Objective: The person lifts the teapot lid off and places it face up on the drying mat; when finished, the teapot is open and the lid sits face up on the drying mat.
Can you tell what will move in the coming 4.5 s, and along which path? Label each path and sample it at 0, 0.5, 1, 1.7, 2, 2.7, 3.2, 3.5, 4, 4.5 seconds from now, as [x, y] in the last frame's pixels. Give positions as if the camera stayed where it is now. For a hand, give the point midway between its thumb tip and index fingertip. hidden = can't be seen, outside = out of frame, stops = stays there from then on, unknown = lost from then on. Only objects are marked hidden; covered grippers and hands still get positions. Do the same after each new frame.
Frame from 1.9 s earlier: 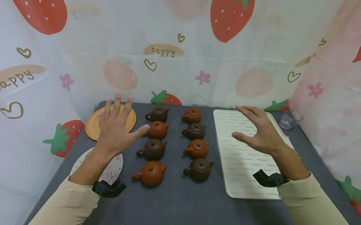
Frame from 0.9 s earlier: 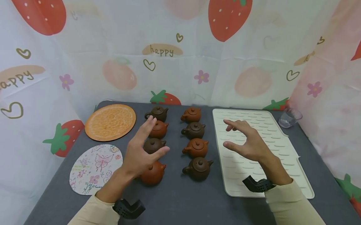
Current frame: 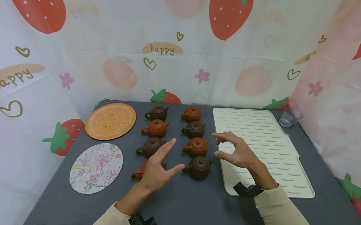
dark brown teapot lid: [200, 163] [200, 163] [200, 163] [200, 163] [199, 163] [199, 161] [202, 159] [204, 156] [210, 152] [212, 149]
left hand: [177, 150] [186, 156] [187, 158] [187, 161] stops
right hand: [210, 143] [205, 148] [201, 153] [198, 158] [196, 158] [199, 157] [204, 155] [204, 147] [208, 147] [209, 145]

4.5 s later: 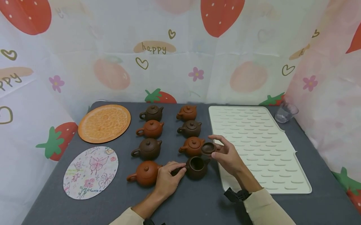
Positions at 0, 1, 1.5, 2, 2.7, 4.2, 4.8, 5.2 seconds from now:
dark brown teapot lid: [208, 149] [242, 146] [265, 147] [280, 154] [284, 167] [282, 177] stops
right hand: [205, 144] [235, 144] [257, 146] [272, 151] [274, 162] [271, 170] [276, 165] [275, 157]

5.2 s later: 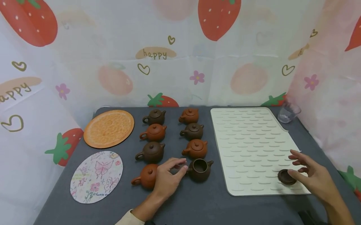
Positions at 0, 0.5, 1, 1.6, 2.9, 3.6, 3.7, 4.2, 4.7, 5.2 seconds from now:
left hand: [185, 160] [172, 154] [152, 152] [134, 158] [141, 172] unknown
right hand: [279, 157] [267, 150] [248, 145] [227, 144] [182, 147] [160, 159] [158, 160] [149, 165] stops

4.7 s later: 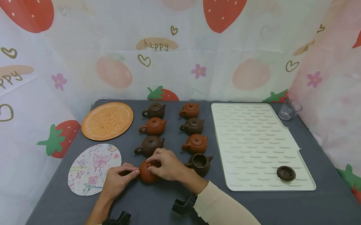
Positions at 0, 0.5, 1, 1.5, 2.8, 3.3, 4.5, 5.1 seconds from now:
red clay teapot lid: [148, 166] [146, 167] [146, 165] [147, 162] [161, 155] [178, 153] [221, 153] [238, 156]
right hand: [147, 161] [148, 161] [149, 160] [153, 157] [158, 150] [173, 149] [214, 149] [229, 151]

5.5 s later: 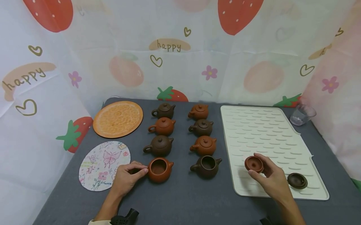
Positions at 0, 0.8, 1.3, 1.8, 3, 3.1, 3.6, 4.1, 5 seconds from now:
red clay teapot lid: [254, 165] [260, 175] [257, 177] stops
left hand: [148, 165] [148, 165] [148, 165] [148, 164] [157, 138] [161, 136] [182, 129] [192, 134] [194, 143]
right hand: [244, 158] [248, 167] [245, 170] [246, 169] [255, 142] [252, 139] [228, 128] [209, 130] [201, 138]

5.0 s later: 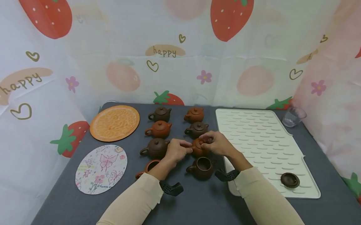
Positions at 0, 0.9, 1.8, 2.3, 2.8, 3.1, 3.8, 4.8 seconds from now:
small red clay teapot lid: [200, 144] [200, 142] [204, 137] [207, 134] [214, 133] [221, 132] [246, 134] [274, 146]
right hand: [197, 140] [198, 138] [202, 129] [203, 131] [209, 131] [215, 131] [239, 132] [264, 144]

